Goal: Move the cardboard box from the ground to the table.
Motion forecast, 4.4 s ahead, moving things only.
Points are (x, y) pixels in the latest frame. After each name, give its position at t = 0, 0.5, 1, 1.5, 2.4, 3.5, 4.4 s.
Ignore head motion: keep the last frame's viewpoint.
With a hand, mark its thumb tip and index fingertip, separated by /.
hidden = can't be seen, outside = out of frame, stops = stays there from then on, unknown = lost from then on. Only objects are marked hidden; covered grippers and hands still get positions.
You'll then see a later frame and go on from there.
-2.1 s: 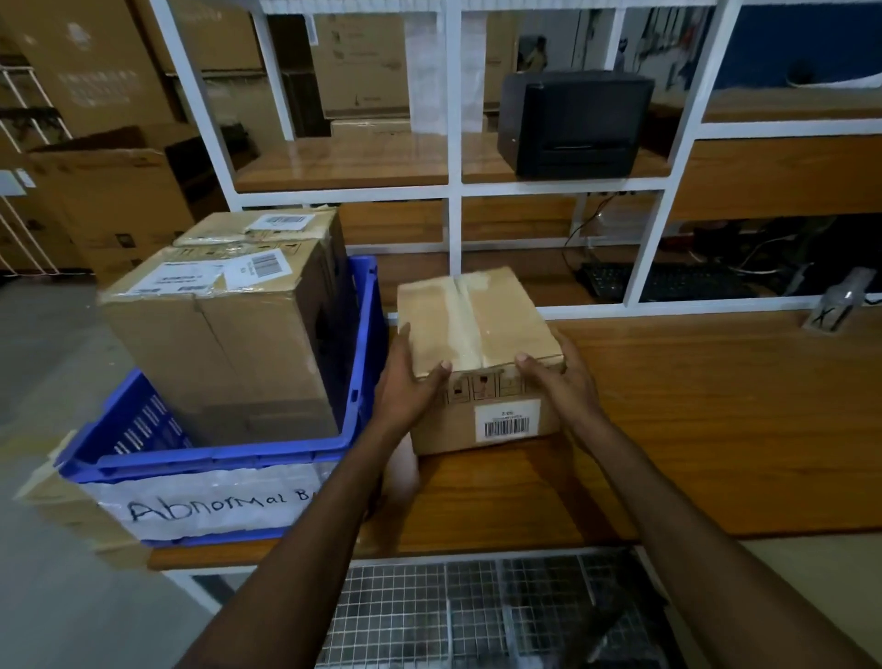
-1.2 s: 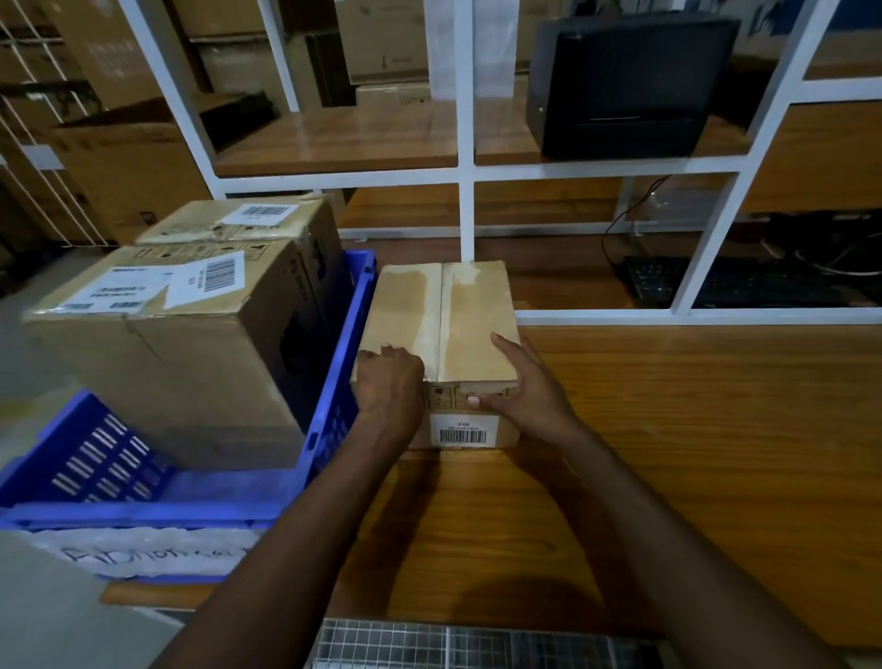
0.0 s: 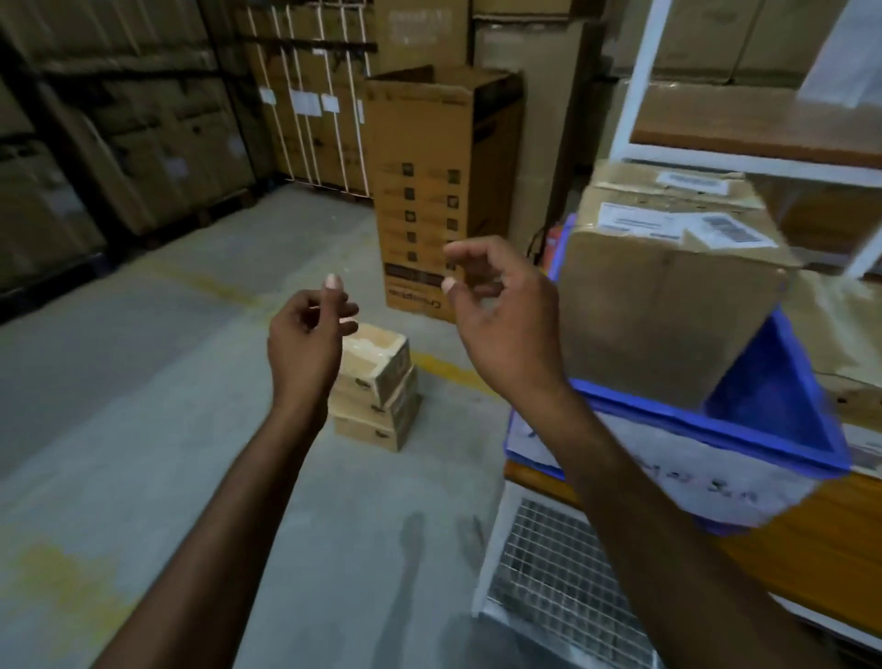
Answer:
taped PICO cardboard box with torn patches: (369, 361) (369, 361) (369, 361) (340, 344) (303, 261) (273, 273) outside
left hand: (323, 273)/(345, 302) (208, 284)/(235, 286) (281, 303)/(276, 301) (346, 353)/(332, 362) (297, 303)/(274, 280) (210, 240)/(187, 233) outside
right hand: (444, 284)/(435, 255) (328, 250)/(313, 234) (319, 273)/(326, 250) (369, 333)/(378, 321) (335, 291)/(357, 272) (351, 259)/(405, 247) outside

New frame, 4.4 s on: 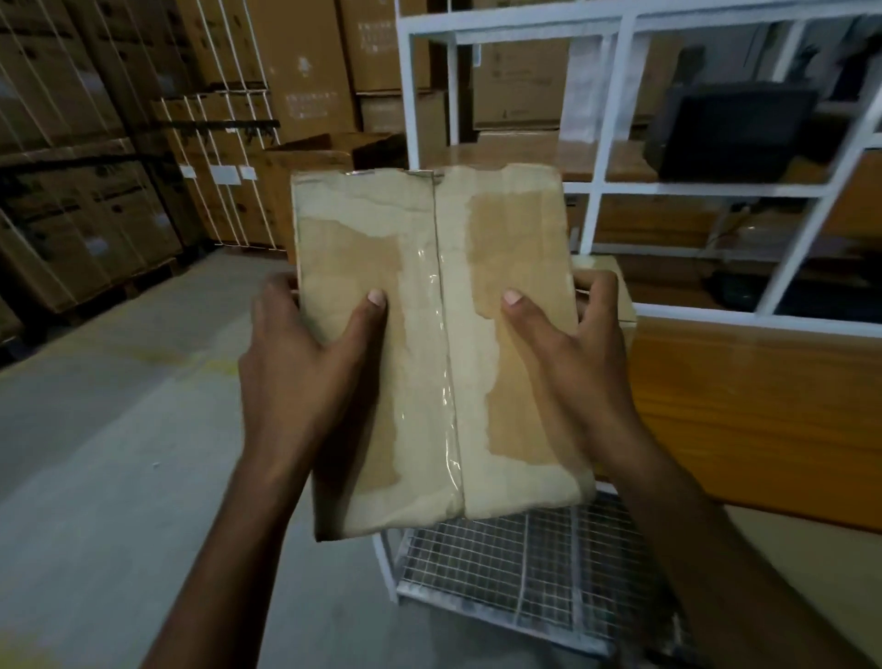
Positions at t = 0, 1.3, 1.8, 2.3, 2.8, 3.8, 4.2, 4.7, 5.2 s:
taped PICO cardboard box with torn patches: (444, 348) (666, 374) (662, 370) (653, 364) (654, 376) (711, 302) (715, 335) (713, 343) (674, 367)
left hand: (393, 292)/(330, 274) (674, 272)/(611, 259) (639, 299)/(594, 255) (628, 350)/(565, 306) (631, 423)/(568, 372) (667, 373)/(622, 281) (676, 341)/(630, 263) (667, 335)/(591, 280) (653, 341)/(566, 281)
right hand: (534, 296)/(583, 278) (705, 277)/(764, 265) (716, 300)/(775, 275) (693, 360)/(749, 333) (689, 428)/(755, 387) (758, 382)/(850, 303) (814, 354)/(843, 298) (800, 349)/(862, 290) (739, 351)/(810, 311)

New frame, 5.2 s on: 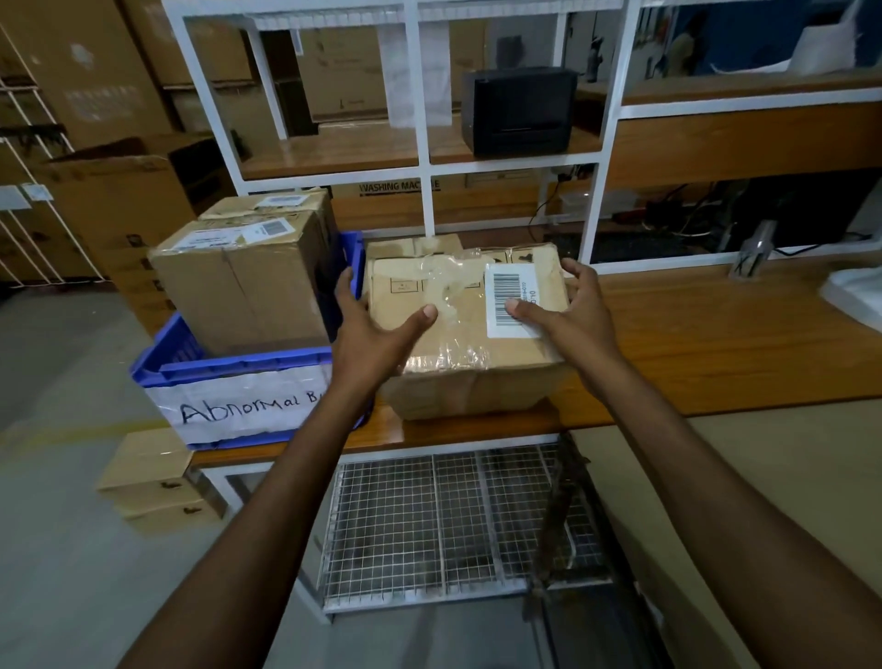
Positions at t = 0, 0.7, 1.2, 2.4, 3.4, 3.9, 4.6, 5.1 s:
taped PICO cardboard box with torn patches: (469, 328) (465, 328) (467, 365) (471, 355) (472, 285) (474, 298) (490, 326) (491, 328)
left hand: (437, 310)/(360, 267) (435, 371)/(370, 266) (423, 300)/(391, 280) (441, 345)/(377, 292) (442, 352)/(387, 274) (449, 356)/(418, 271) (445, 339)/(380, 250) (440, 380)/(401, 253)
right hand: (509, 304)/(556, 260) (498, 329)/(554, 269) (510, 295)/(544, 268) (492, 325)/(548, 275) (516, 345)/(549, 266) (521, 335)/(549, 277) (541, 291)/(579, 245) (535, 331)/(564, 277)

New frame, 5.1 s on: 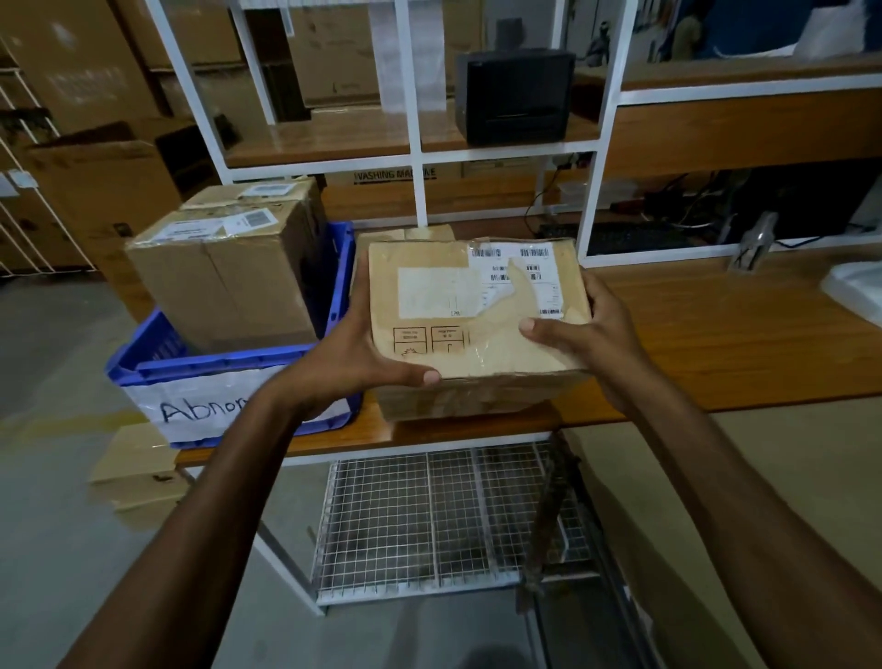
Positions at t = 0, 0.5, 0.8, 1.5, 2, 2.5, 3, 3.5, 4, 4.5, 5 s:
taped PICO cardboard box with torn patches: (477, 326) (448, 327) (439, 334) (471, 353) (449, 342) (464, 322) (450, 322) (451, 303) (462, 296) (458, 273) (459, 326)
left hand: (422, 381)/(381, 246) (381, 329)/(364, 245) (368, 301)/(348, 260) (429, 254)/(375, 222) (437, 316)/(397, 237) (445, 318)/(402, 255) (439, 385)/(411, 334) (440, 403)/(414, 345) (444, 414)/(413, 331) (437, 412)/(404, 317) (444, 429)/(397, 333)
right hand: (523, 329)/(555, 272) (539, 293)/(551, 252) (534, 283)/(539, 256) (505, 246)/(513, 230) (478, 311)/(516, 269) (481, 304)/(524, 246) (462, 352)/(493, 308) (470, 374)/(498, 335) (481, 409)/(509, 338) (469, 391)/(509, 314) (544, 300)/(518, 313)

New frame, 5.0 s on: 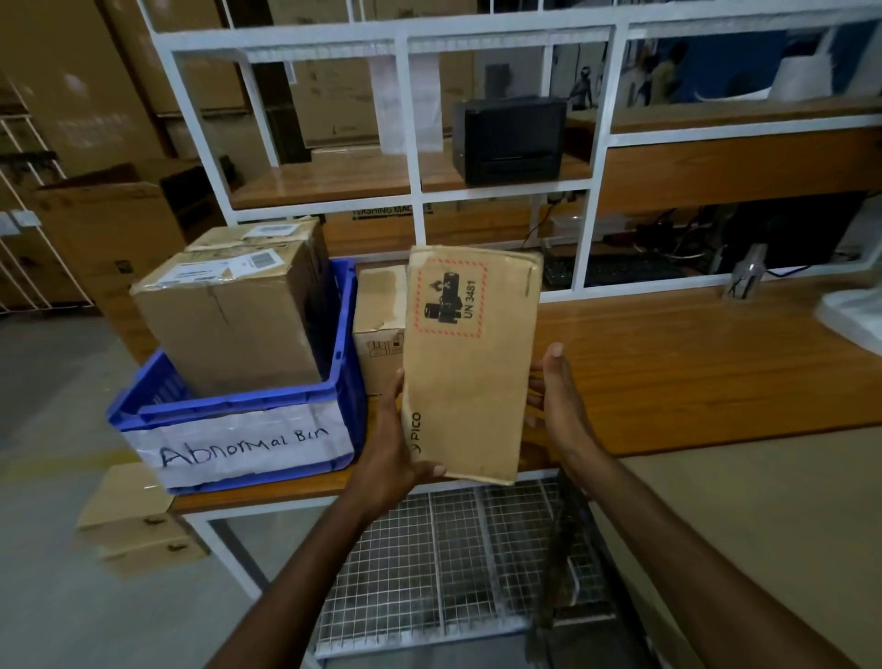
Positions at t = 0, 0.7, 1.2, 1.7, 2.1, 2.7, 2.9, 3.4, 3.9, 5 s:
taped PICO cardboard box with torn patches: (469, 364) (451, 364) (458, 364) (464, 377) (474, 385) (470, 401) (465, 390) (457, 360) (460, 346) (444, 343)
left hand: (456, 471)/(406, 373) (397, 300)/(370, 300) (498, 369)/(434, 322) (433, 356)/(362, 325) (477, 364)/(402, 307) (431, 304)/(392, 277) (433, 320)/(398, 299) (444, 371)/(410, 353) (452, 402)/(424, 371) (408, 437)/(401, 414)
right hand: (555, 340)/(526, 351) (500, 351)/(505, 291) (493, 285)/(511, 264) (546, 315)/(556, 300) (525, 335)/(538, 305) (487, 304)/(502, 294) (471, 317)/(502, 296) (488, 353)/(506, 336) (485, 394)/(506, 366) (462, 467)/(479, 365)

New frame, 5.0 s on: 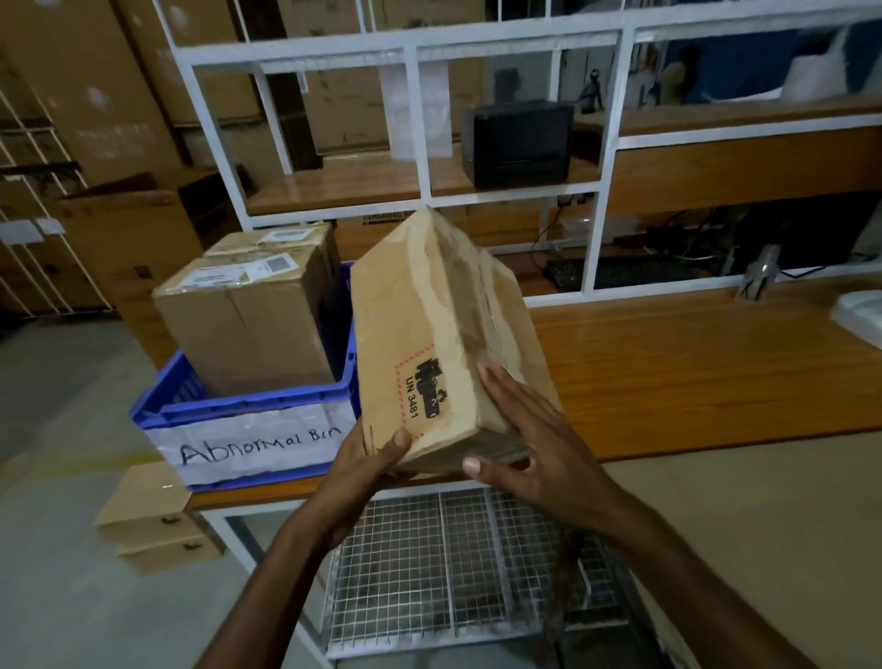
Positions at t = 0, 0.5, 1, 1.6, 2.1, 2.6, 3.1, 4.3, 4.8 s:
taped PICO cardboard box with torn patches: (448, 342) (434, 289) (433, 232) (414, 253) (414, 252) (412, 252) (408, 248) hidden hidden
left hand: (414, 434)/(407, 412) (370, 362)/(381, 359) (355, 281)/(367, 278) (366, 279)/(347, 243) (370, 281)/(351, 249) (367, 280)/(350, 247) (336, 278)/(319, 246) outside outside
right hand: (466, 462)/(482, 363) (461, 346)/(501, 283) (471, 280)/(475, 226) (445, 273)/(454, 232) (449, 272)/(457, 231) (449, 271)/(457, 231) (431, 261)/(443, 226) outside outside

